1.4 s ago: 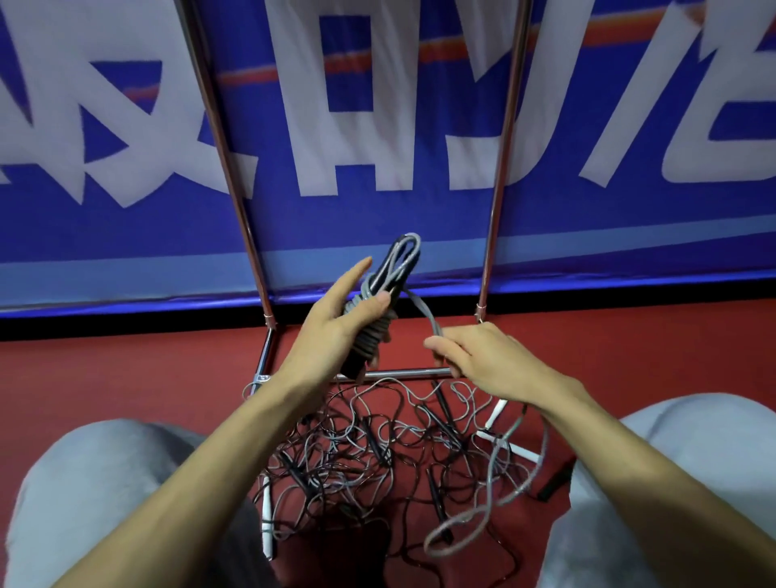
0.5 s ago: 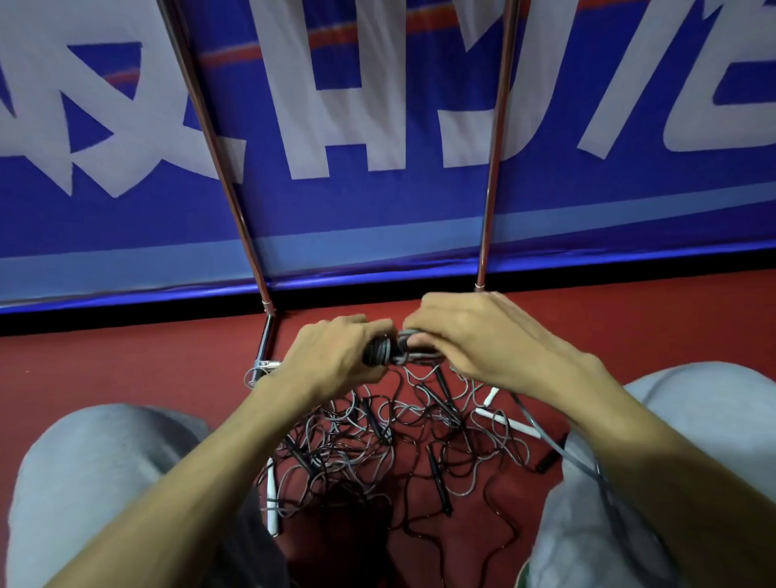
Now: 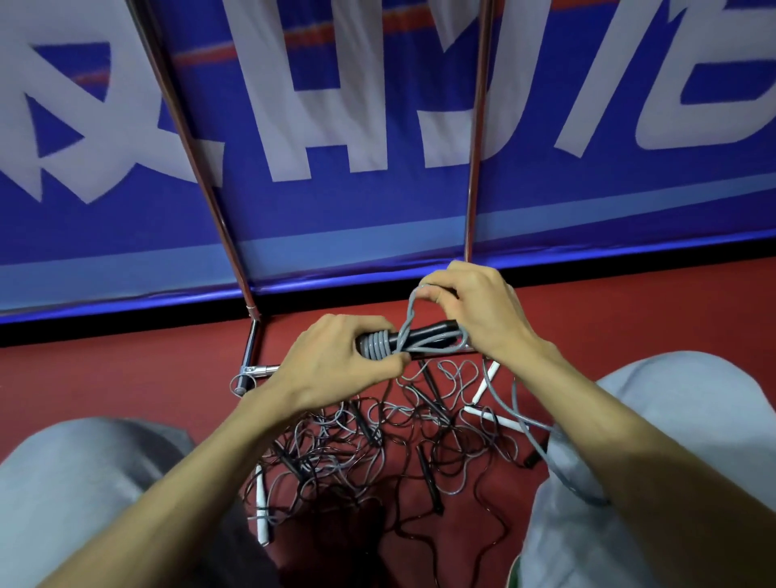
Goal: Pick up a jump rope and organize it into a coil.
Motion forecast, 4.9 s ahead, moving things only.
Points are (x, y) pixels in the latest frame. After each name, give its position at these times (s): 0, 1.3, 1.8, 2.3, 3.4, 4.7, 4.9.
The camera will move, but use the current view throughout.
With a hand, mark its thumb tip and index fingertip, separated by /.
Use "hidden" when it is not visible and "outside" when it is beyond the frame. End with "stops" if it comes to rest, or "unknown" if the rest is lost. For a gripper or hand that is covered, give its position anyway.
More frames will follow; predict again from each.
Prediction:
gray jump rope with black handles: (390, 343) (382, 368) (386, 325) (330, 306) (393, 338) (363, 348) (368, 348)
left hand: (412, 357)/(395, 356) (382, 386)/(383, 367) (408, 339)/(404, 326) (344, 267)/(344, 279) (415, 352)/(408, 343) (387, 298)/(388, 324) (393, 297)/(394, 338)
right hand: (413, 285)/(411, 287) (394, 333)/(396, 332) (407, 282)/(441, 305) (387, 301)/(419, 337) (415, 285)/(442, 294) (421, 264)/(406, 269) (435, 242)/(418, 266)

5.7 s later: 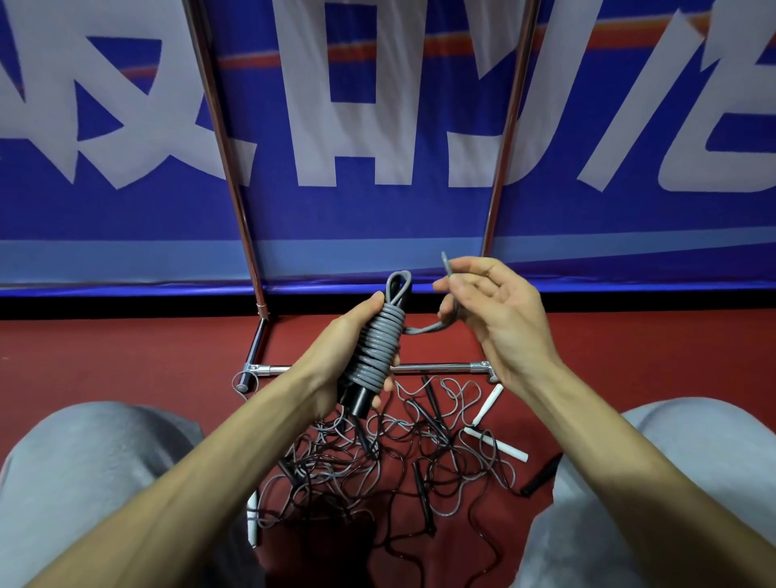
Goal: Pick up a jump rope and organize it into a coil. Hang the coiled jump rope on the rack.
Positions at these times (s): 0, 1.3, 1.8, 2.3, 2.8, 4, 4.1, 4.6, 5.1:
gray jump rope with black handles: (378, 346) (382, 360) (387, 368) (387, 331) (393, 355) (403, 237) (375, 184) outside outside
left hand: (391, 291)/(408, 339) (402, 301)/(410, 333) (420, 314)/(407, 340) (410, 321)/(385, 333) (412, 361)/(385, 356) (393, 138)/(403, 155) (396, 76)/(395, 101) outside outside
right hand: (448, 283)/(448, 269) (421, 313)/(423, 305) (426, 310)/(426, 301) (429, 303)/(422, 292) (411, 339)/(414, 332) (416, 85)/(416, 84) (423, 23)/(419, 6) outside outside

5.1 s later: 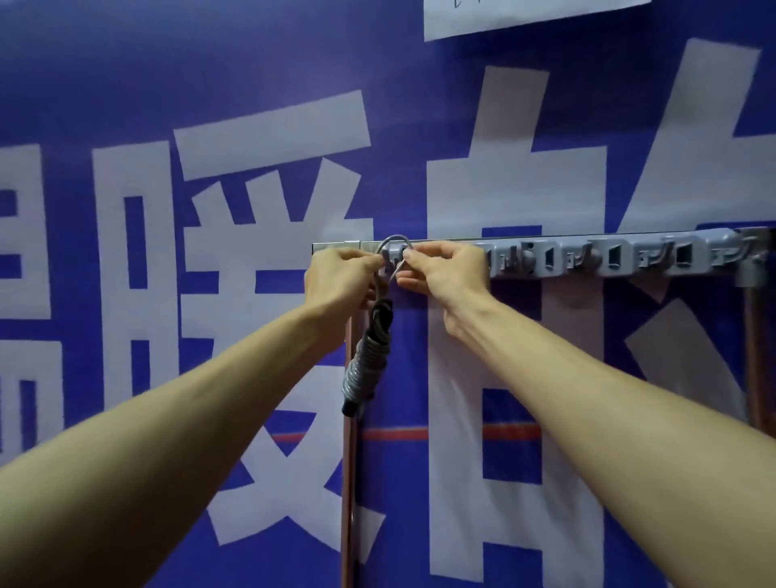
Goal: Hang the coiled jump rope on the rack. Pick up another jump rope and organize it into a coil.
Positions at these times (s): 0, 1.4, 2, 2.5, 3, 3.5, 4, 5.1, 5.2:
gray jump rope with black handles: (367, 360) (399, 449) hidden hidden hidden hidden hidden hidden hidden
left hand: (380, 260)/(387, 265) outside outside outside outside outside unknown
right hand: (403, 255)/(404, 254) outside/(555, 587) outside outside outside outside outside unknown

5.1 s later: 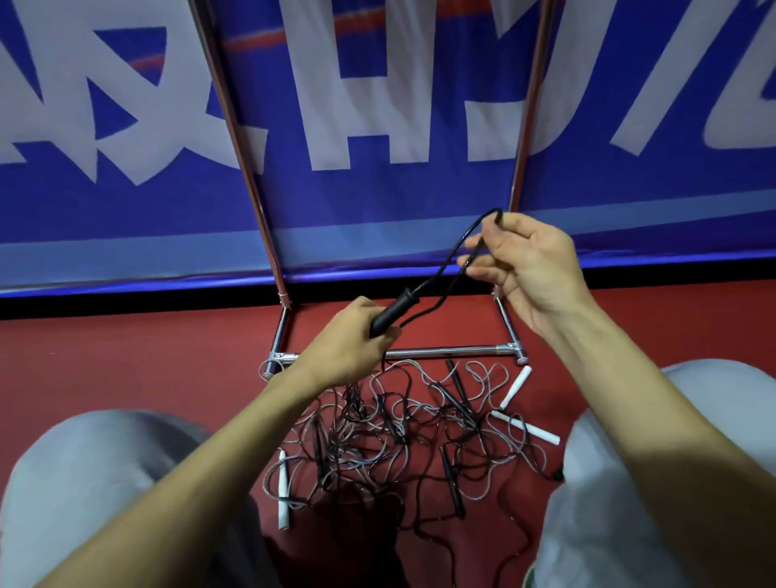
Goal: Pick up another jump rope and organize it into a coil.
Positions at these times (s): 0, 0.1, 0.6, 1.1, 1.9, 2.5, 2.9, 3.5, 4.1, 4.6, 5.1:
black jump rope: (395, 312) (404, 314) (375, 287) (338, 282) (423, 308) (361, 287) (331, 279) (395, 298) (374, 277) (342, 281) (352, 280)
left hand: (395, 331)/(394, 333) (417, 341)/(431, 333) (414, 295)/(413, 298) (336, 221)/(356, 229) (444, 322)/(446, 341) (378, 246)/(391, 248) (333, 227)/(342, 226) (398, 317)/(407, 328) (402, 283)/(414, 287) (352, 231)/(368, 230) (380, 282)/(389, 264)
right hand: (482, 221)/(481, 226) (502, 205)/(501, 212) (512, 223)/(498, 241) (388, 337)/(383, 348) (523, 214)/(510, 224) (427, 311)/(409, 306) (403, 324)/(386, 326) (513, 237)/(502, 249) (486, 261)/(467, 265) (392, 329)/(379, 313) (455, 262)/(449, 262)

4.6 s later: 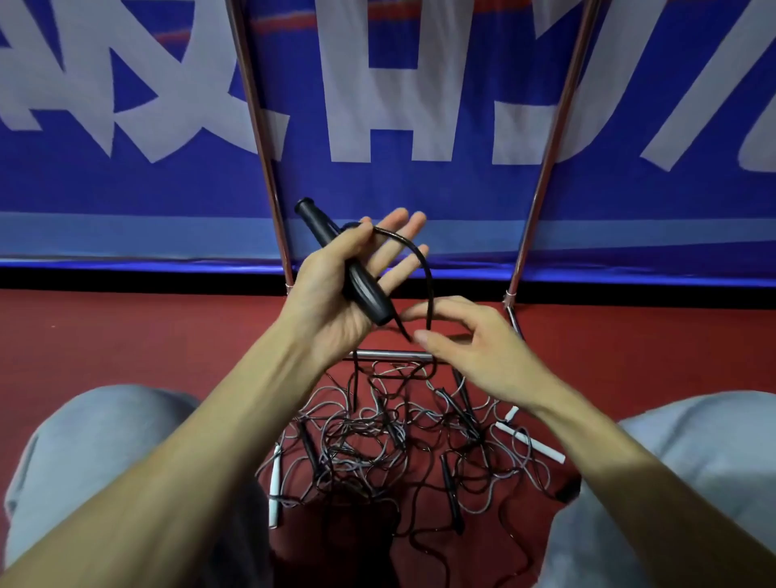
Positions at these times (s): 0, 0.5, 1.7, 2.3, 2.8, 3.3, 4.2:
black jump rope: (358, 276) (373, 277) (343, 261) (334, 303) (456, 334) (399, 299) (397, 291)
left hand: (379, 224)/(397, 224) (402, 281)/(413, 263) (373, 226)/(376, 230) (348, 260)/(360, 255) (483, 361)/(498, 357) (436, 245)/(443, 244) (423, 306)/(436, 288)
right hand: (412, 332)/(400, 314) (486, 265)/(479, 266) (459, 301)/(438, 307) (493, 286)/(481, 294) (551, 250)/(545, 249) (477, 314)/(457, 288) (507, 240)/(508, 243)

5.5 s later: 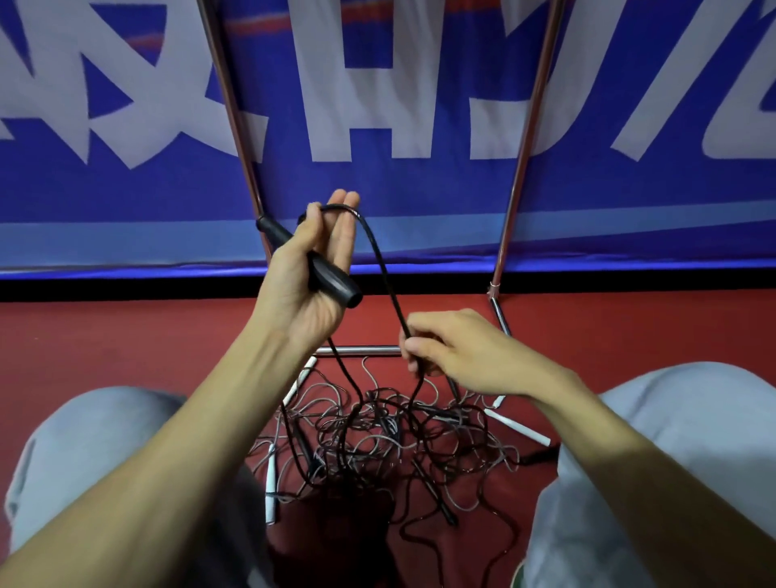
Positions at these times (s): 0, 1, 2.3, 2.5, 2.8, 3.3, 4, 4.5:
black jump rope: (321, 269) (394, 294) (418, 306) (397, 299) (362, 295) (357, 289) (415, 309) (419, 309)
left hand: (324, 205)/(341, 199) (437, 287)/(448, 278) (446, 324)/(455, 316) (428, 293)/(438, 293) (389, 248)/(391, 258) (387, 251)/(395, 260) (428, 320)/(404, 328) (425, 319)/(399, 310)
right hand: (408, 341)/(412, 360) (516, 229)/(519, 230) (507, 232)/(508, 227) (494, 239)/(488, 245) (441, 281)/(430, 312) (430, 300)/(430, 308) (446, 282)/(462, 289) (438, 267)/(465, 327)

